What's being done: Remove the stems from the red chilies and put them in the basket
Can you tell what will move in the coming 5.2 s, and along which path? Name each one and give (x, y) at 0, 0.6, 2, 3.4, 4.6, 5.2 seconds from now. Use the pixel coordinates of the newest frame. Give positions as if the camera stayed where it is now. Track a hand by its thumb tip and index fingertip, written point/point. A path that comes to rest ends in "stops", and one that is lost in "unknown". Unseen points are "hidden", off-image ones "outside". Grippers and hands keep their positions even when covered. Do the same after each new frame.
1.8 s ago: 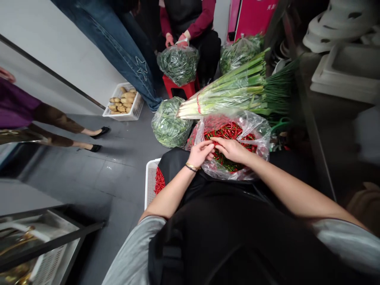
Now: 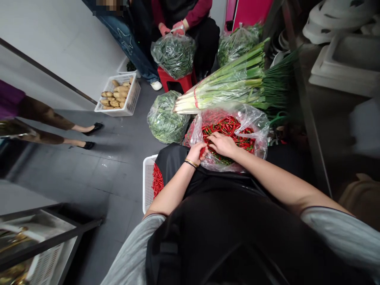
handful of red chilies: (202, 152) (207, 156) (207, 156) (208, 155) (209, 148) (207, 153)
left hand: (210, 144)/(208, 148) (216, 147)/(214, 148) (216, 149)/(213, 151) (218, 149)/(215, 151) (220, 146)/(214, 148) (211, 146)/(210, 142)
right hand: (211, 145)/(211, 141) (232, 138)/(232, 134) (229, 146)/(224, 146) (219, 129)/(226, 130) (216, 152)/(222, 161) (220, 138)/(226, 140)

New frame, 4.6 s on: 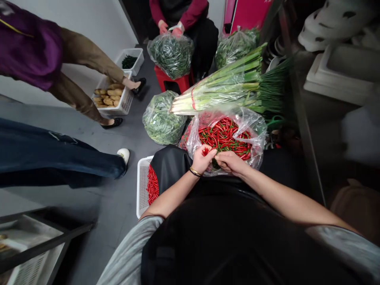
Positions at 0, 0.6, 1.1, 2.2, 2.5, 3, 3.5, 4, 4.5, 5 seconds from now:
handful of red chilies: (206, 152) (204, 157) (203, 158) (206, 156) (194, 150) (201, 156) (205, 152) (207, 159) (205, 160) (209, 162)
left hand: (217, 150)/(211, 152) (208, 150)/(207, 146) (210, 149)/(205, 153) (213, 154)/(209, 155) (201, 143)/(199, 146) (204, 146)/(208, 149) (219, 155)/(213, 156) (215, 149)/(215, 151) (211, 151)/(210, 154) (221, 163)/(215, 164)
right hand: (213, 157)/(219, 165) (217, 141)/(223, 144) (214, 141)/(219, 143) (212, 159)/(217, 166) (208, 149)/(213, 157) (216, 163)/(220, 157) (216, 160)/(217, 163) (223, 145)/(224, 144) (226, 137)/(229, 139) (217, 173)/(220, 176)

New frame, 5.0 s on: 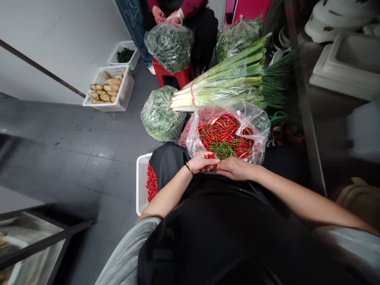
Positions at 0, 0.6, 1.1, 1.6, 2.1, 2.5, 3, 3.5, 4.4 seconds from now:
handful of red chilies: (209, 160) (199, 146) (205, 150) (206, 150) (210, 153) (204, 154) (210, 153) (207, 155) (208, 152)
left hand: (221, 161)/(215, 162) (211, 145)/(208, 148) (212, 144)/(211, 150) (214, 142)/(212, 147) (215, 142)/(214, 148) (210, 144)/(209, 151) (219, 149)/(217, 150) (216, 152)/(211, 151) (219, 152)/(218, 147)
right hand: (217, 171)/(220, 174) (212, 154)/(217, 160) (214, 177)/(218, 179) (228, 130)/(230, 130) (215, 156)/(222, 164) (227, 133)/(225, 132) (220, 145)/(225, 149) (223, 126)/(224, 128) (223, 132)/(226, 136)

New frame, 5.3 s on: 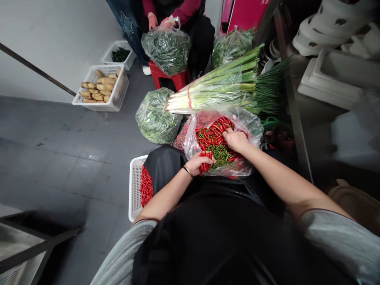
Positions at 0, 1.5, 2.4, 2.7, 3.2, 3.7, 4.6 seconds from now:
red chili: hidden hidden (217, 147) (205, 157) (185, 166) hidden hidden
left hand: (215, 163)/(214, 161) (216, 157)/(213, 152) unknown
right hand: (226, 138)/(225, 137) (217, 149)/(217, 151) (217, 145)/(215, 143) (213, 158)/(210, 157) (216, 155)/(219, 157) (224, 145)/(229, 146) (224, 148)/(223, 148)

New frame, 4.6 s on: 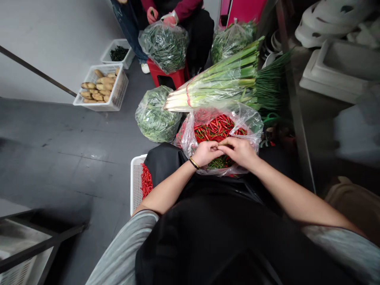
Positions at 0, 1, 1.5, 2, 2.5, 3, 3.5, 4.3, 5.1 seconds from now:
handful of red chilies: (214, 148) (213, 155) (207, 150) (193, 148) (214, 152) (208, 164) (202, 148) (205, 148) (209, 154)
left hand: (225, 153)/(220, 154) (225, 158)/(214, 161) (217, 155)/(215, 148) (203, 145)/(199, 150) (216, 155)/(215, 154) (216, 171)/(216, 170) (213, 150)/(211, 151) (216, 151)/(210, 152) (222, 157)/(216, 157)
right hand: (221, 145)/(220, 146) (220, 148)/(218, 149) (223, 149)/(226, 150) (223, 146)/(225, 143) (222, 152)/(224, 153) (223, 170)/(228, 178) (225, 146)/(228, 148) (218, 149)/(221, 148) (214, 145)/(219, 154)

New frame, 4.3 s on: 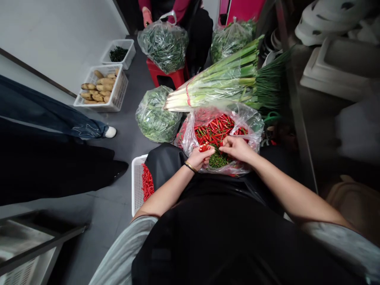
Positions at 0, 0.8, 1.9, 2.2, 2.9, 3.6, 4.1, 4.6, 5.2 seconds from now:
handful of red chilies: (205, 148) (209, 154) (208, 154) (209, 146) (207, 148) (210, 161) (205, 151) (205, 154) (202, 151)
left hand: (216, 151)/(211, 152) (222, 157)/(216, 157) (217, 159)/(212, 157) (215, 149)/(213, 147) (216, 146)/(215, 146) (218, 169)/(211, 168) (213, 151)/(212, 151) (212, 157)/(213, 154) (210, 153)/(209, 149)
right hand: (218, 148)/(221, 148) (214, 145)/(220, 154) (223, 148)/(223, 148) (226, 138)/(228, 139) (221, 138)/(224, 139) (217, 155)/(221, 163) (224, 141)/(228, 142) (220, 154)/(223, 153) (230, 136)/(227, 135)

